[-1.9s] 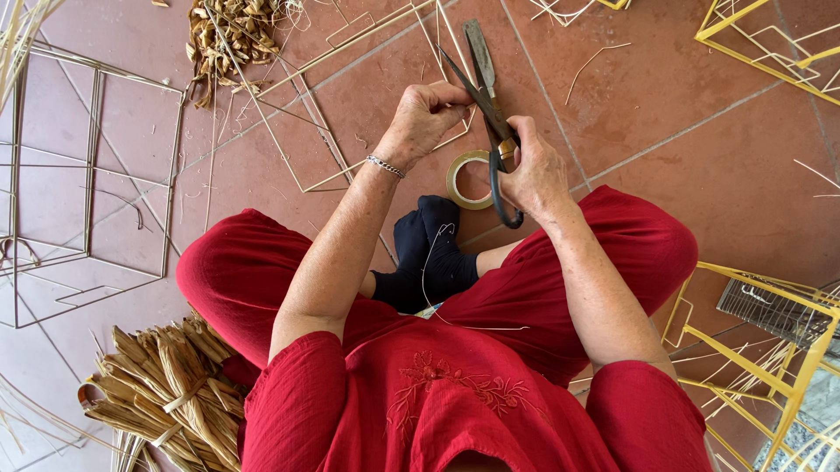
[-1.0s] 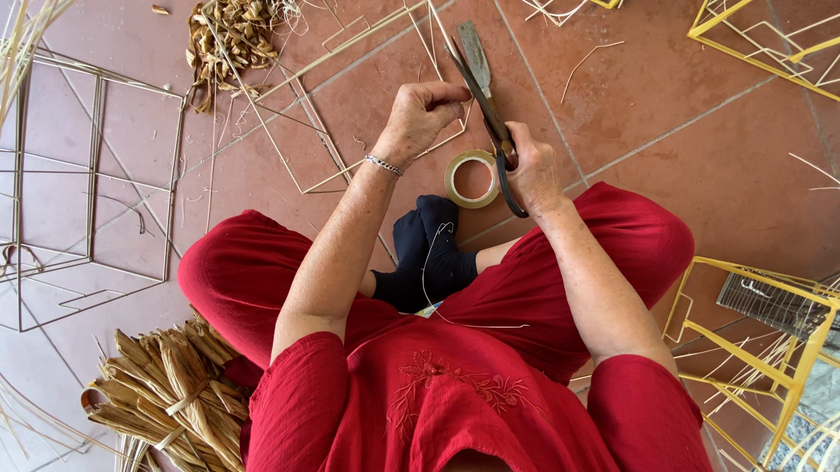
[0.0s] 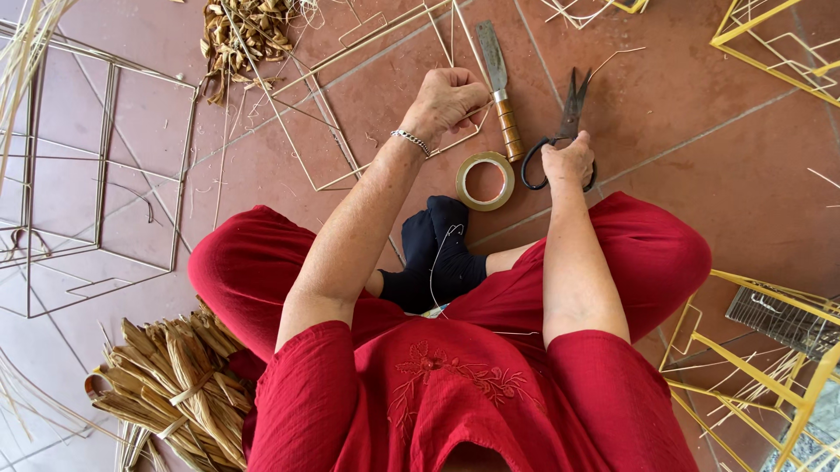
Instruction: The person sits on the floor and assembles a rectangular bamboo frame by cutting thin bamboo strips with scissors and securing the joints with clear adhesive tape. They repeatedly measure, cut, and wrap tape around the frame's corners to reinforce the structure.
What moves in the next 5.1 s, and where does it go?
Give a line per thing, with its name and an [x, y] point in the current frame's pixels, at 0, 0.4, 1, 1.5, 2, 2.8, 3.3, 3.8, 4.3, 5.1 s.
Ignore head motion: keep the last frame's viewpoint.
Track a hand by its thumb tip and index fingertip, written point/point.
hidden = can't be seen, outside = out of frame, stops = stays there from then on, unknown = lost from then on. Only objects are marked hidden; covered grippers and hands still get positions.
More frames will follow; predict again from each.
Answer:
roll of yellowish adhesive tape: [484, 181] [484, 181] [486, 182] [459, 195] [424, 204] [426, 212] [444, 172] [442, 145] [441, 141] [436, 147]
rectangular bamboo frame: [377, 89] [370, 101] [379, 114] [379, 114] [379, 114] [379, 114] [380, 97] [382, 91] stops
left hand: [485, 93]/[483, 101] [495, 81]/[496, 91] [432, 179]/[436, 167] [459, 212]/[453, 183] [435, 222]/[430, 205] [441, 227]/[434, 190] [439, 181]/[444, 166] [435, 153]/[436, 143] [435, 152]/[432, 138] [429, 148]/[431, 141]
right hand: [543, 138]/[583, 123] [520, 147]/[533, 147] [507, 174]/[523, 152] [490, 173]/[514, 164] [492, 186]/[488, 174] [500, 189]/[506, 191] [516, 105]/[519, 113] [507, 87]/[506, 93] [507, 86]/[507, 90] [496, 86]/[501, 89]

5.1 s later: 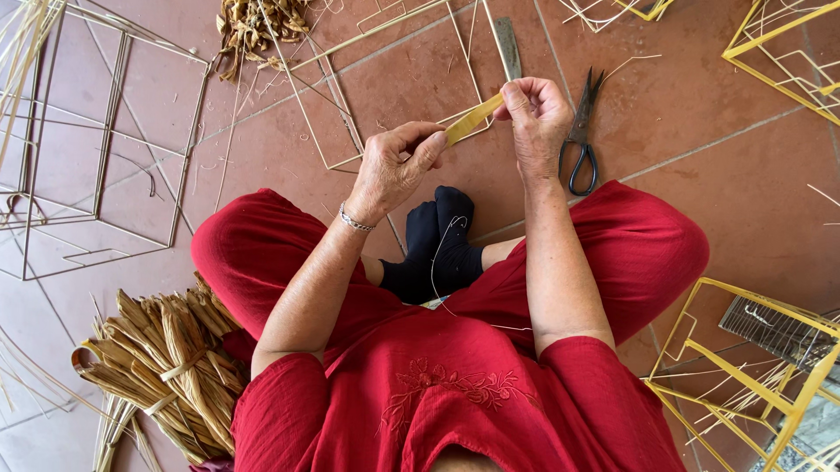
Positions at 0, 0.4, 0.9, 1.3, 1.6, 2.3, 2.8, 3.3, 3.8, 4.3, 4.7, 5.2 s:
roll of yellowish adhesive tape: [449, 135] [385, 157] [332, 177] [331, 172] [300, 178] [344, 208] [383, 209] [381, 204] [406, 177] [431, 160] [451, 145] [451, 157]
rectangular bamboo frame: [392, 75] [402, 72] [431, 71] [430, 73] [427, 75] [390, 69] [347, 89] [346, 83] [349, 88] [351, 85] [352, 84] [354, 95]
left hand: [440, 139]/[442, 132] [377, 143]/[384, 150] [359, 155]/[320, 171] [366, 155]/[324, 169] [355, 156]/[342, 149] [401, 186]/[391, 187] [439, 190]/[428, 195] [440, 176]/[426, 188] [470, 147]/[451, 143] [462, 149]/[458, 127] [461, 152]/[456, 133] [445, 182]/[436, 134]
right hand: [509, 84]/[513, 87] [520, 80]/[521, 85] [545, 64]/[543, 74] [547, 67]/[542, 78] [547, 61]/[539, 76] [515, 51]/[519, 70] [453, 19]/[463, 31] [440, 32]/[442, 45] [455, 63]/[460, 69] [454, 73]/[461, 83] [448, 56]/[450, 71] [458, 104]/[458, 116]

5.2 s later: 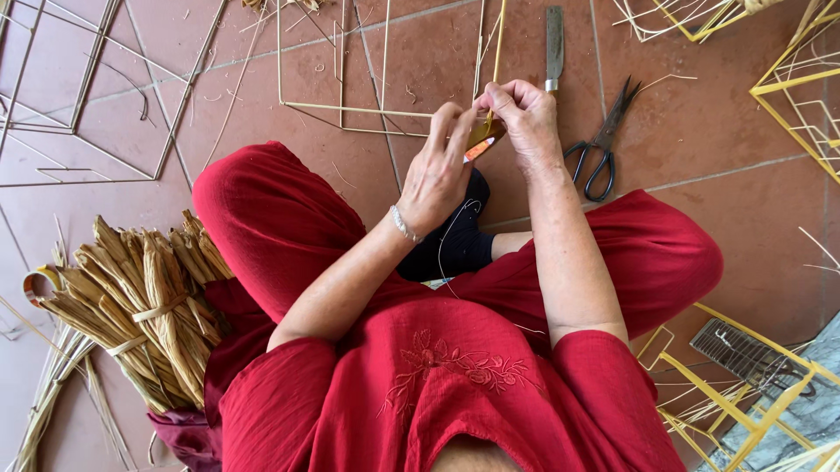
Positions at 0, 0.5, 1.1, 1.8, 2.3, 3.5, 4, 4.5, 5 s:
roll of yellowish adhesive tape: [478, 140] [478, 161] [429, 149] [348, 158] [323, 151] [299, 143] [350, 148] [376, 151] [419, 139]
rectangular bamboo frame: [388, 55] [387, 63] [388, 63] [431, 75] [452, 69] [438, 64] [417, 55] [400, 51] [399, 41]
left hand: [465, 164]/[469, 114] [478, 205]/[470, 172] [462, 179]/[446, 159] [350, 148]/[352, 161] [352, 140]/[319, 151] [370, 130]/[358, 128] [425, 124]/[412, 122] [450, 119]/[432, 126] [484, 95]/[478, 93]
right hand: [493, 87]/[489, 100] [491, 82]/[487, 101] [500, 81]/[491, 99] [541, 93]/[545, 85] [554, 88]/[558, 81] [546, 73]/[565, 58] [482, 76]/[488, 72] [498, 71]/[498, 54] [476, 65]/[480, 80]

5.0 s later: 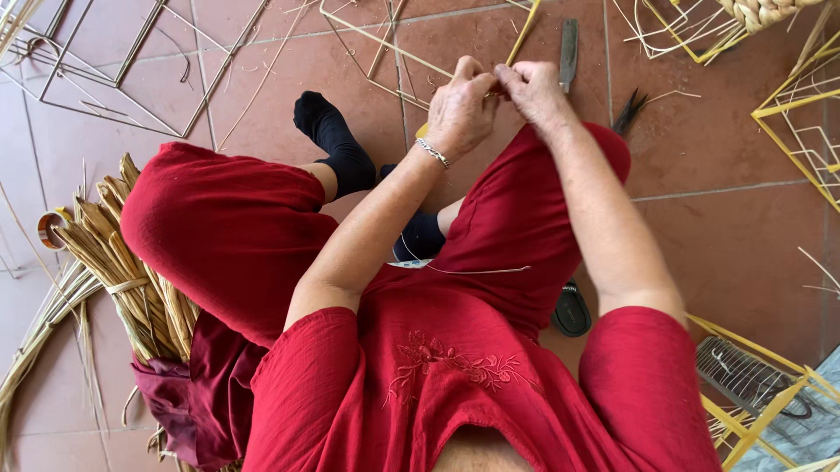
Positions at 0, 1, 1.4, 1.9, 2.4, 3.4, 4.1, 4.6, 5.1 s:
roll of yellowish adhesive tape: [434, 128] [501, 154] [472, 127] [427, 105] [357, 91] [320, 86] [378, 148] [494, 136] [484, 158]
rectangular bamboo frame: [427, 37] [437, 57] [438, 48] [474, 61] [493, 59] [482, 55] [449, 33] [452, 33] [442, 51]
left hand: [500, 92]/[495, 90] [495, 203]/[491, 177] [487, 174]/[470, 159] [424, 97]/[423, 105] [382, 80]/[347, 82] [397, 92]/[383, 93] [449, 145]/[437, 148] [494, 150]/[500, 107] [475, 199]/[481, 175]
right hand: [495, 67]/[497, 83] [540, 73]/[524, 91] [539, 81]/[520, 89] [565, 93]/[568, 92] [578, 91]/[581, 91] [493, 95]/[496, 93] [578, 45]/[578, 7] [516, 102]/[506, 104] [519, 97]/[509, 107]

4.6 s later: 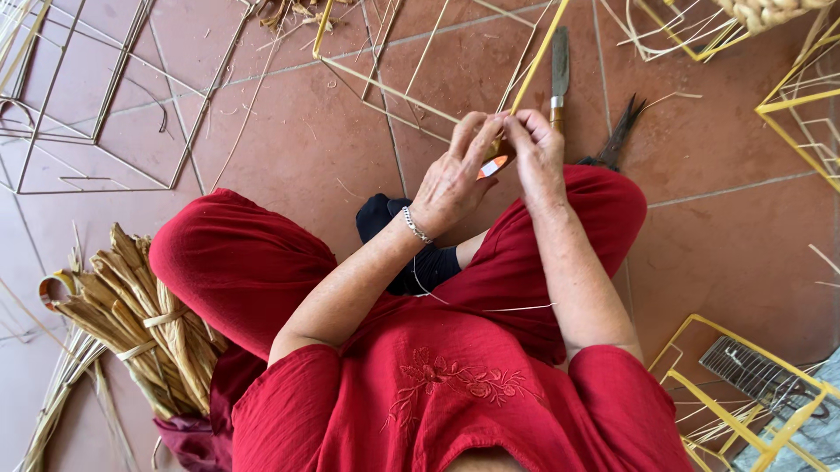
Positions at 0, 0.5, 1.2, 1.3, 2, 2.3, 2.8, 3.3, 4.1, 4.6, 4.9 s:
roll of yellowish adhesive tape: [490, 160] [480, 181] [433, 136] [430, 138] [341, 96] [334, 83] hidden hidden hidden [406, 145] [388, 162]
rectangular bamboo frame: [436, 55] [427, 74] [451, 68] [458, 66] [484, 65] [488, 63] [480, 72] [482, 67] [485, 77] [501, 65] [503, 63]
left hand: [490, 173]/[493, 131] [475, 225]/[479, 197] [464, 176]/[437, 164] [448, 164]/[433, 154] [354, 85]/[328, 84] [372, 81]/[334, 74] [371, 87]/[373, 79] [379, 89]/[368, 84] [420, 141]/[412, 138] [424, 156]/[398, 104] [395, 168]/[378, 141]
right hand: [509, 119]/[499, 120] [512, 114]/[502, 125] [530, 119]/[534, 105] [538, 118]/[541, 108] [557, 121]/[557, 116] [560, 122]/[560, 117] [528, 126]/[535, 116] [487, 114]/[495, 112] [490, 122]/[498, 122] [439, 139]/[432, 120] [423, 138]/[426, 134]

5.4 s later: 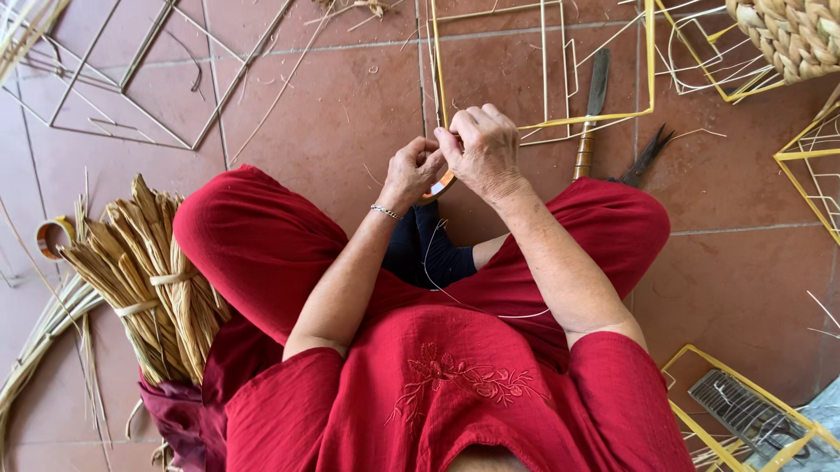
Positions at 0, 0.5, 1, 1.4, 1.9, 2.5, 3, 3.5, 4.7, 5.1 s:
roll of yellowish adhesive tape: [437, 181] [504, 94] [494, 149] [464, 152] [365, 153] [360, 140] [325, 137] [344, 151] [426, 179] [494, 176]
rectangular bamboo frame: [541, 63] [495, 50] [471, 78] [474, 84] [488, 91] [496, 90] [484, 94] [473, 77] [460, 58] [451, 77]
left hand: [444, 150]/[438, 156] [477, 104]/[488, 112] [484, 134]/[490, 147] [459, 144]/[459, 155] [389, 143]/[361, 149] [397, 137]/[370, 126] [400, 149]/[387, 145] [407, 156]/[401, 152] [496, 167]/[485, 170] [489, 195]/[495, 141]
right hand: [440, 130]/[459, 137] [611, 16]/[604, 38] [580, 122]/[574, 134] [566, 126]/[567, 134] [582, 124]/[583, 131] [588, 121]/[594, 123] [526, 145]/[526, 137] [589, 104]/[590, 102] [571, 63]/[555, 85] [522, 133]/[515, 134]

